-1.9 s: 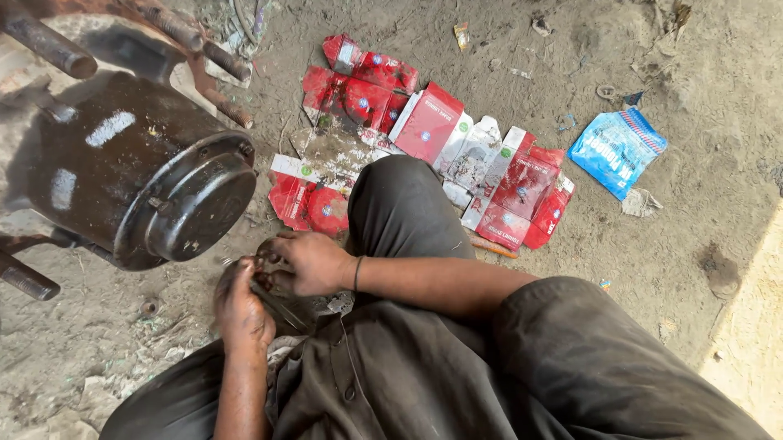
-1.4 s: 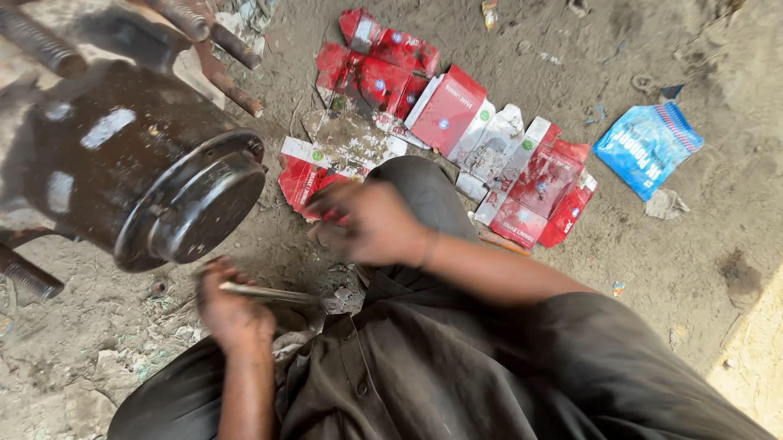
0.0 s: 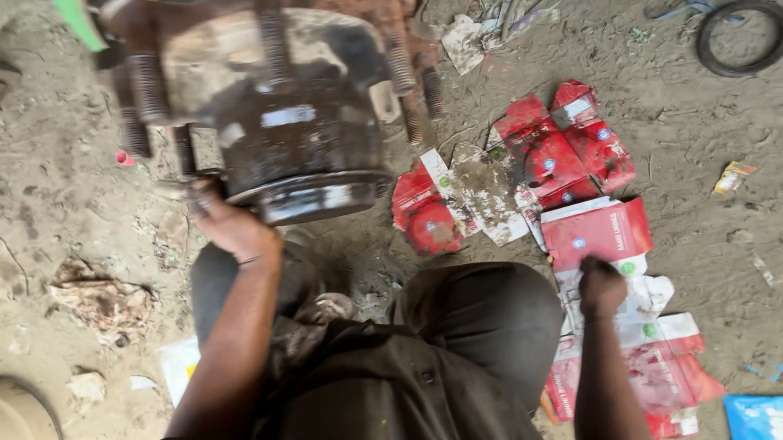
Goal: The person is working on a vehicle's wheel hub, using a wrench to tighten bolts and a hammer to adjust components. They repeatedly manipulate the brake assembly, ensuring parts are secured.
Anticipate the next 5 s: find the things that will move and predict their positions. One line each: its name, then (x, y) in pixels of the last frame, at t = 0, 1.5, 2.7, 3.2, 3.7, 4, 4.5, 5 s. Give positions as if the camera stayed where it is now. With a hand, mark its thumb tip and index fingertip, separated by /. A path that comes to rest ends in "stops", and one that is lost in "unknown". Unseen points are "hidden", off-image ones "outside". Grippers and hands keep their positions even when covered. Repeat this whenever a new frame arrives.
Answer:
silver wrench socket: (171, 189) (214, 178) (226, 180) (224, 182) (227, 181) stops
left hand: (198, 188)/(187, 182) (247, 179)/(255, 177) (257, 177)/(266, 173) (252, 177)/(262, 177) (256, 177)/(267, 177) (253, 176)/(265, 175) (257, 175)/(270, 172) (259, 175)/(272, 174)
right hand: (585, 254)/(584, 268) (321, 167)/(328, 167) (318, 169)/(332, 172) (319, 162)/(331, 164) (326, 155)/(342, 154) (332, 155)/(343, 149) (315, 163)/(324, 156) (320, 161)/(334, 163)

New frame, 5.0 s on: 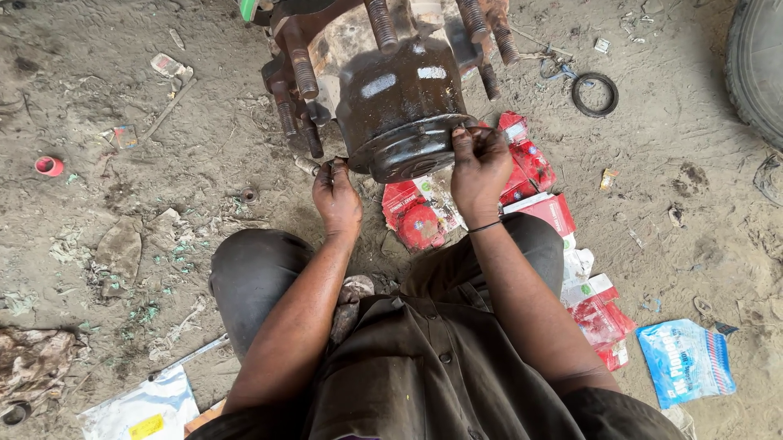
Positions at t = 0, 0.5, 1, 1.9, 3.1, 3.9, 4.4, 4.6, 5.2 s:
silver wrench socket: (305, 164) (306, 167) (312, 167) (316, 171) (348, 158) (325, 166) (326, 172) stops
left hand: (338, 163)/(347, 164) (339, 164)/(345, 163) (343, 162)/(352, 162) (346, 163)/(356, 163) (372, 163)/(382, 163) (352, 163)/(361, 162) (353, 168)/(363, 166) stops
right hand: (461, 131)/(463, 135) (464, 127)/(463, 131) (388, 182)/(404, 179) (377, 153)/(397, 149) (382, 151)/(397, 145) (388, 152)/(395, 144) (386, 151)/(398, 144) (382, 155)/(393, 143) (378, 147)/(396, 138)

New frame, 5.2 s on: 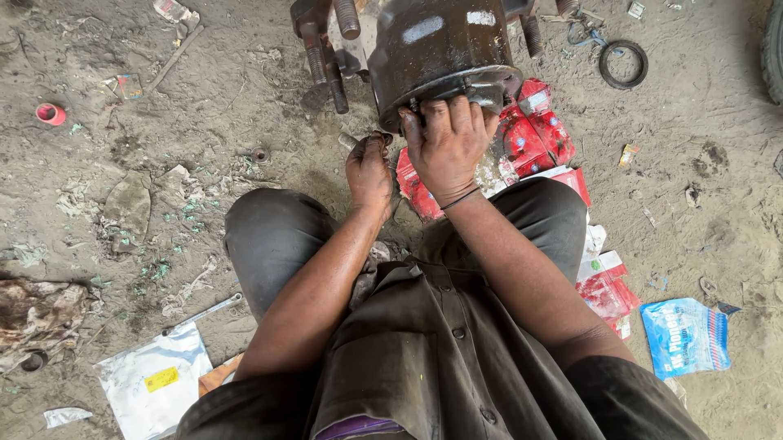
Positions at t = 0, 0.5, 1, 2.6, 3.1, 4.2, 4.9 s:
metal wrench handle bar: hidden hidden hidden hidden (354, 146) hidden (390, 216)
silver wrench socket: (346, 141) (346, 142) (348, 142) hidden hidden (324, 132) hidden
left hand: (376, 137)/(387, 137) (375, 138)/(385, 139) (375, 140)/(386, 138) (357, 134)/(368, 132) (311, 83)/(318, 85) (356, 143)/(366, 145) (393, 170)/(407, 175)
right hand: (406, 111)/(427, 101) (401, 110)/(427, 97) (397, 115)/(424, 100) (408, 112)/(428, 105) outside (523, 118)/(518, 124) (448, 147)/(466, 139)

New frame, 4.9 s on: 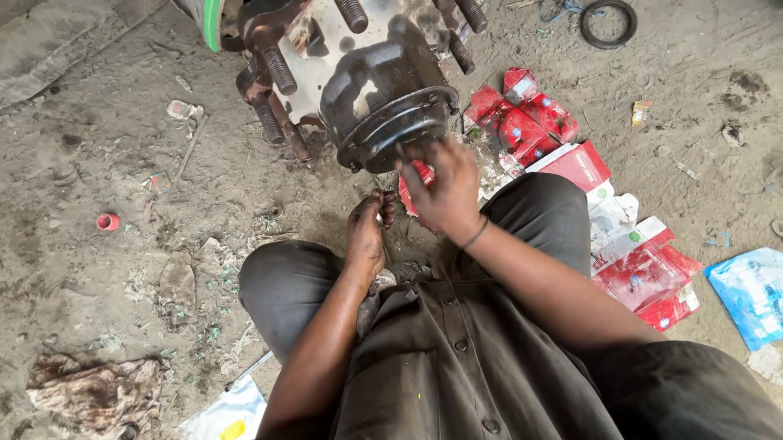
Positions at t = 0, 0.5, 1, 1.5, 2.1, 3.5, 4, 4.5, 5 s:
left hand: (375, 196)/(391, 196) (384, 202)/(390, 201) (396, 198)/(399, 201) (395, 200)/(400, 204) (396, 206)/(402, 205) (384, 207)/(389, 204) (353, 169)/(343, 160) (344, 143)/(332, 134) (301, 159)/(288, 147)
right hand: (401, 167)/(415, 155) (385, 129)/(399, 119) (395, 122)/(415, 114) (392, 122)/(413, 109) (386, 119)/(409, 111) (385, 131)/(408, 126) (414, 136)/(438, 117) (453, 176)/(470, 158) (561, 269)/(567, 276)

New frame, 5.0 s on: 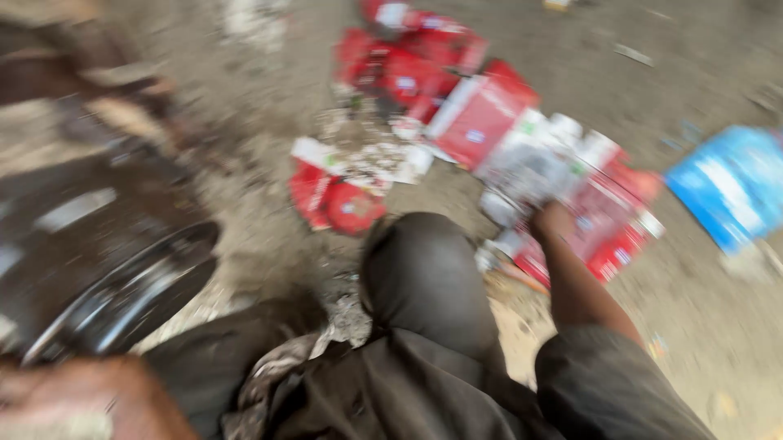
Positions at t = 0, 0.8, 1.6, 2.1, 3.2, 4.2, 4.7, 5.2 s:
silver wrench socket: hidden outside outside (18, 348) (38, 328) (41, 336) (42, 335) (52, 325)
left hand: (19, 347)/outside (12, 333)/outside (48, 317)/(65, 305) (71, 308)/(92, 297) (85, 297)/(108, 281) (81, 303)/(96, 284) (77, 309)/(102, 288) (85, 298)/(116, 283)
right hand: (532, 207)/(542, 211) (490, 140)/(493, 153) (245, 200)/(237, 185) (234, 200)/(232, 201) (231, 196)/(229, 190) (250, 174)/(251, 193) (229, 179)/(238, 204) (253, 173)/(247, 190)

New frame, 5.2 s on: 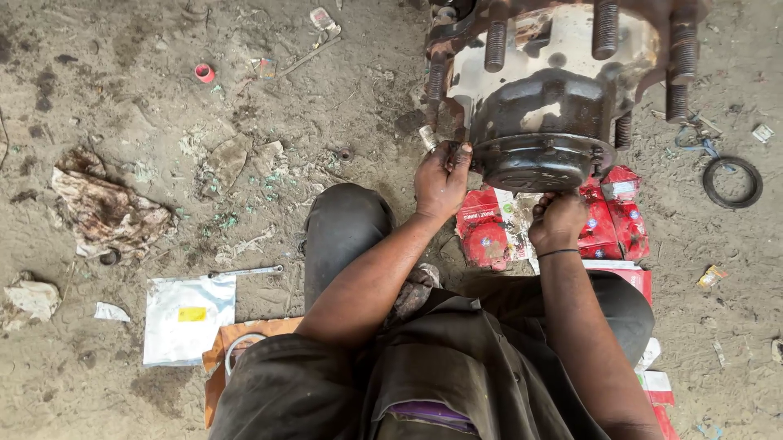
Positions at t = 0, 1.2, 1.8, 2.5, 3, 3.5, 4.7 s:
metal wrench handle bar: hidden (603, 219) (631, 199) (503, 175) (624, 201) hidden hidden
silver wrench socket: (428, 137) (531, 165) (549, 144) (607, 170) stops
dirty cloth rag: (414, 291) (414, 291) (414, 291) (414, 291) (414, 291) (414, 291) (425, 213)
left hand: (467, 148)/(460, 154) (536, 206)/(545, 206) (546, 177)/(559, 172) (406, 158)/(404, 146) (522, 191)/(541, 181) (510, 177)/(540, 184) (361, 205)/(426, 201)
right hand: (564, 187)/(557, 191) (649, 217)/(668, 214) (652, 194)/(659, 195) (548, 155)/(495, 183) (655, 208)/(599, 225) (510, 236)/(507, 225) (448, 257)/(448, 228)

